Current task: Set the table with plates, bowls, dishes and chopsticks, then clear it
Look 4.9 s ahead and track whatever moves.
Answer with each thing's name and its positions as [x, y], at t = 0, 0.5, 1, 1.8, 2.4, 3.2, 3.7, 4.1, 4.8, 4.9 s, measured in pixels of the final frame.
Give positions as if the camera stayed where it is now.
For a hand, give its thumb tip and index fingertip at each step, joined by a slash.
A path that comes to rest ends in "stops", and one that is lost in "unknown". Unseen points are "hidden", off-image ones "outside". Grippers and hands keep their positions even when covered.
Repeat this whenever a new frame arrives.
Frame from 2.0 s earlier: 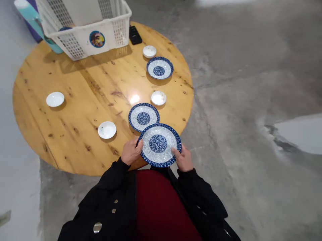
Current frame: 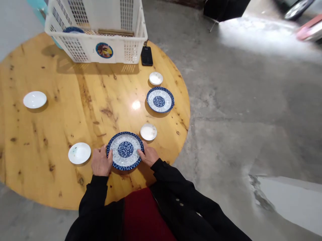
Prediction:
blue and white patterned plate: [125, 150] [126, 160] [136, 181] [219, 183] [232, 162] [196, 107] [170, 99] [165, 100] stops
blue and white patterned plate: [125, 153] [126, 164] hidden hidden hidden hidden hidden hidden hidden hidden
left hand: [111, 150]/[106, 146] [114, 158]/[115, 156] [123, 175]/[124, 171] unknown
right hand: [138, 150]/[140, 143] [140, 159]/[140, 157] [152, 183]/[149, 174] [238, 191]/[227, 183] [247, 165]/[236, 162] [207, 102]/[200, 104] [178, 89]/[174, 92] [169, 91]/[167, 91] [168, 92]/[161, 88] [168, 92]/[161, 88]

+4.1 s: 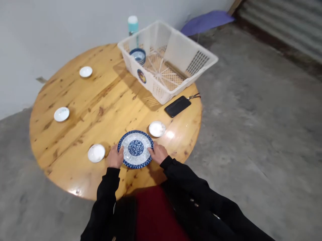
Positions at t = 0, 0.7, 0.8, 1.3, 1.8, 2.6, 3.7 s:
blue and white patterned plate: [136, 149] [139, 147] [138, 148] [134, 147] [138, 161] [173, 190] [252, 154]
left hand: [123, 146]/[123, 146] [125, 145]/[121, 140] [125, 145]/[121, 140] [124, 143]/[124, 141] [129, 160]/[126, 155] [159, 183]/[157, 174] [237, 146]/[226, 140]
right hand: [150, 148]/[152, 146] [150, 147]/[154, 138] [150, 148]/[154, 139] [144, 144]/[147, 144] [148, 154]/[149, 150] [189, 188]/[182, 179] [273, 149]/[253, 147]

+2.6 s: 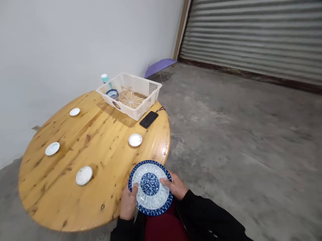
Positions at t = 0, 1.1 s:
blue and white patterned plate: [150, 186] [199, 139]
left hand: [136, 182]/[137, 177] [186, 135]/[181, 134]
right hand: [159, 178]/[158, 176] [207, 131]/[202, 135]

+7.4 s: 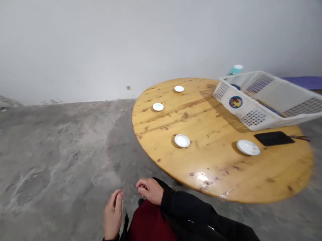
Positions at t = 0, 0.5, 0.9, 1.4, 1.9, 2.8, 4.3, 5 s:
small white dish: [179, 88] [179, 88] [179, 88] [179, 88] [179, 88] [179, 88] [169, 97] [162, 107]
left hand: [121, 194]/[121, 191] [107, 149]/[108, 151] [112, 130]/[112, 134] [122, 115]/[124, 118] [117, 107]/[119, 110] [140, 89]/[140, 93] [168, 92]/[166, 93] [165, 100]/[166, 101]
right hand: [141, 190]/[137, 190] [123, 145]/[120, 146] [127, 127]/[125, 127] [135, 122]/[134, 123] [120, 111]/[120, 111] [136, 105]/[136, 107] [149, 99]/[149, 103] [147, 104]/[147, 106]

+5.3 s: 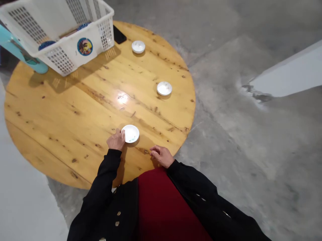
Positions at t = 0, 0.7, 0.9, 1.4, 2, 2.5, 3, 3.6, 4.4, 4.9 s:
small white dish: [130, 133] [142, 152] [147, 158] [182, 150] [224, 139] [201, 104] [182, 86] [166, 87] [163, 90] [178, 83]
left hand: [123, 132]/[120, 133] [138, 155]/[138, 153] [144, 161]/[144, 157] [182, 152]/[178, 150] [219, 141]/[219, 141] [198, 106]/[197, 109] [179, 91]/[181, 94] [168, 90]/[161, 93] [163, 91]/[160, 94] [179, 81]/[179, 88]
right hand: [152, 152]/[149, 152] [149, 154]/[146, 151] [155, 159]/[152, 156] [200, 150]/[190, 148] [237, 137]/[225, 135] [208, 100]/[200, 101] [187, 82]/[181, 84] [169, 81]/[162, 82] [165, 84]/[163, 87] [178, 80]/[176, 83]

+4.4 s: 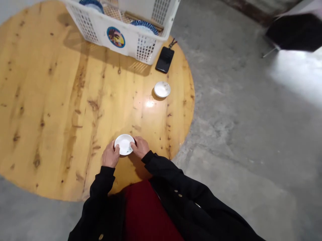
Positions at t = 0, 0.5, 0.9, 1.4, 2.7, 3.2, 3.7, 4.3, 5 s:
small white dish: [124, 144] [133, 159] [144, 170] [156, 179] [232, 144] [218, 104] [184, 88] [163, 89] [161, 90]
left hand: [118, 145]/[118, 142] [129, 160]/[128, 162] [144, 173]/[140, 173] [151, 180]/[150, 178] [228, 144]/[224, 145] [213, 106]/[212, 109] [180, 91]/[178, 94] [161, 92]/[159, 95] [158, 94]/[152, 96]
right hand: [132, 142]/[131, 141] [140, 156]/[138, 154] [150, 164]/[147, 162] [164, 179]/[160, 173] [243, 143]/[231, 140] [224, 102]/[216, 102] [188, 84]/[181, 85] [166, 84]/[161, 85] [165, 83]/[156, 83]

